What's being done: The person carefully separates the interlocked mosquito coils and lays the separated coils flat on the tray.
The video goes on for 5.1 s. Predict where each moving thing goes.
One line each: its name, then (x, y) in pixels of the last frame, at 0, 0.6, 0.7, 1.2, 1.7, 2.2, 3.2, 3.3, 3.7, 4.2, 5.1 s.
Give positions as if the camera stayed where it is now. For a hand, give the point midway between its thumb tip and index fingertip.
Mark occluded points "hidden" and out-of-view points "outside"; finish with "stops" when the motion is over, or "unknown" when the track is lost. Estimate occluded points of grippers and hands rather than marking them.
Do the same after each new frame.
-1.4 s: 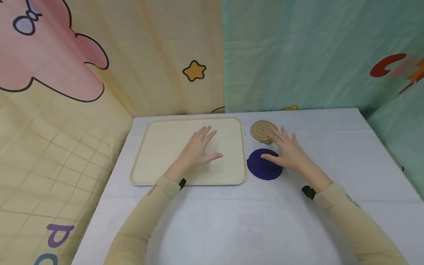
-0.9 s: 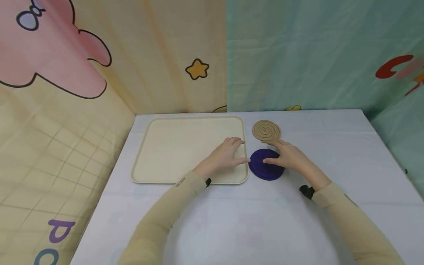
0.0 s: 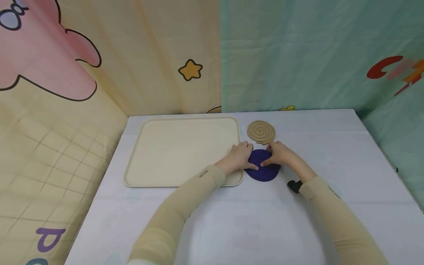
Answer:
purple mosquito coil: (262, 165) (263, 164) (262, 162) (254, 142) (237, 149) (231, 148) (229, 155) (229, 154) (225, 150) stops
purple mosquito coil: (262, 165) (263, 164) (262, 162) (254, 142) (237, 149) (231, 148) (229, 155) (229, 154) (225, 150) stops
left hand: (254, 159) (254, 159) (254, 156) (250, 139) (233, 143) (227, 146) (227, 152) (227, 152) (221, 147) stops
right hand: (264, 158) (262, 156) (261, 154) (257, 136) (239, 146) (234, 145) (239, 144) (239, 144) (238, 146) (237, 148) (235, 151)

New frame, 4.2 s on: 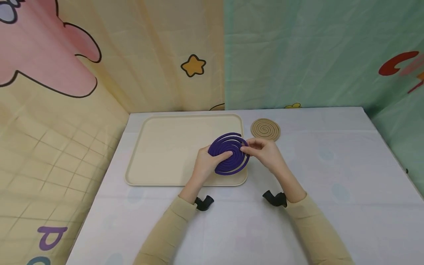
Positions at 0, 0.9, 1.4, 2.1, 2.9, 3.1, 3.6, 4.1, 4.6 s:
purple mosquito coil: (229, 154) (227, 153) (230, 160) (231, 162) (229, 158) (229, 164) (229, 158) (227, 158) (225, 161)
purple mosquito coil: (230, 154) (228, 153) (231, 160) (233, 162) (231, 157) (231, 163) (230, 157) (229, 157) (228, 159)
left hand: (228, 149) (225, 150) (227, 153) (229, 157) (221, 147) (221, 149) (215, 147) stops
right hand: (241, 148) (239, 150) (237, 151) (232, 152) (236, 158) (236, 163) (236, 148) (238, 155) (236, 155)

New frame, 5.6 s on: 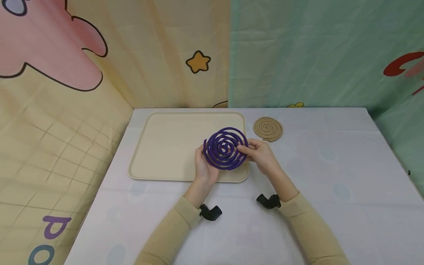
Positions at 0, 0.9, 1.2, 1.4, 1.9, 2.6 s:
purple mosquito coil: (222, 150) (192, 153) (194, 159) (194, 159) (192, 162) (192, 162)
purple mosquito coil: (227, 148) (233, 150) (232, 155) (230, 159) (229, 160) (226, 162)
left hand: (206, 143) (176, 145) (179, 147) (180, 146) (180, 151) (182, 142)

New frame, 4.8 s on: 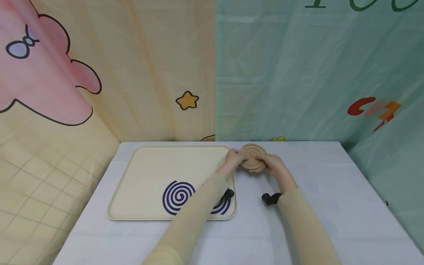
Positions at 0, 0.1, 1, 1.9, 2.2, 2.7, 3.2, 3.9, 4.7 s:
tan mosquito coil: (253, 158) (251, 157) (230, 167) (220, 168) (214, 164) (220, 174) (216, 173) (221, 186) (219, 184)
tan mosquito coil: (253, 158) (251, 157) (230, 167) (220, 168) (215, 164) (221, 174) (217, 173) (223, 186) (221, 182)
left hand: (245, 155) (245, 154) (227, 164) (216, 163) (208, 158) (218, 168) (213, 167) (222, 179) (218, 178)
right hand: (255, 156) (254, 155) (232, 166) (234, 165) (225, 172) (229, 169) (228, 172) (227, 177) (227, 177)

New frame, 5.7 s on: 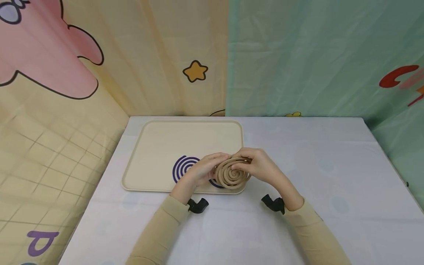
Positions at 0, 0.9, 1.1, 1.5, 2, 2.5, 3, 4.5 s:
tan mosquito coil: (232, 174) (232, 169) (233, 166) (230, 161) (229, 157) (225, 158) (213, 148) (193, 141)
tan mosquito coil: (233, 172) (234, 167) (235, 165) (231, 159) (231, 155) (227, 156) (228, 144) (224, 141)
left hand: (229, 158) (225, 155) (223, 156) (217, 151) (215, 150) (211, 149) (197, 144) (180, 134)
right hand: (230, 165) (239, 159) (240, 156) (240, 153) (238, 151) (235, 153) (237, 143) (230, 138)

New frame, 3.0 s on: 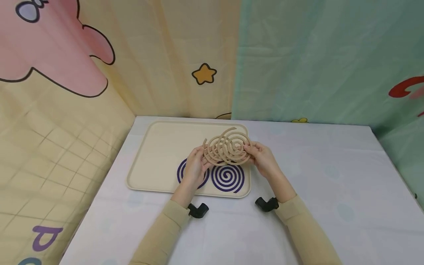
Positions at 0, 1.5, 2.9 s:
tan mosquito coil: (219, 151) (199, 143) (199, 142)
left hand: (203, 146) (186, 135) (194, 143)
right hand: (243, 146) (236, 141) (233, 147)

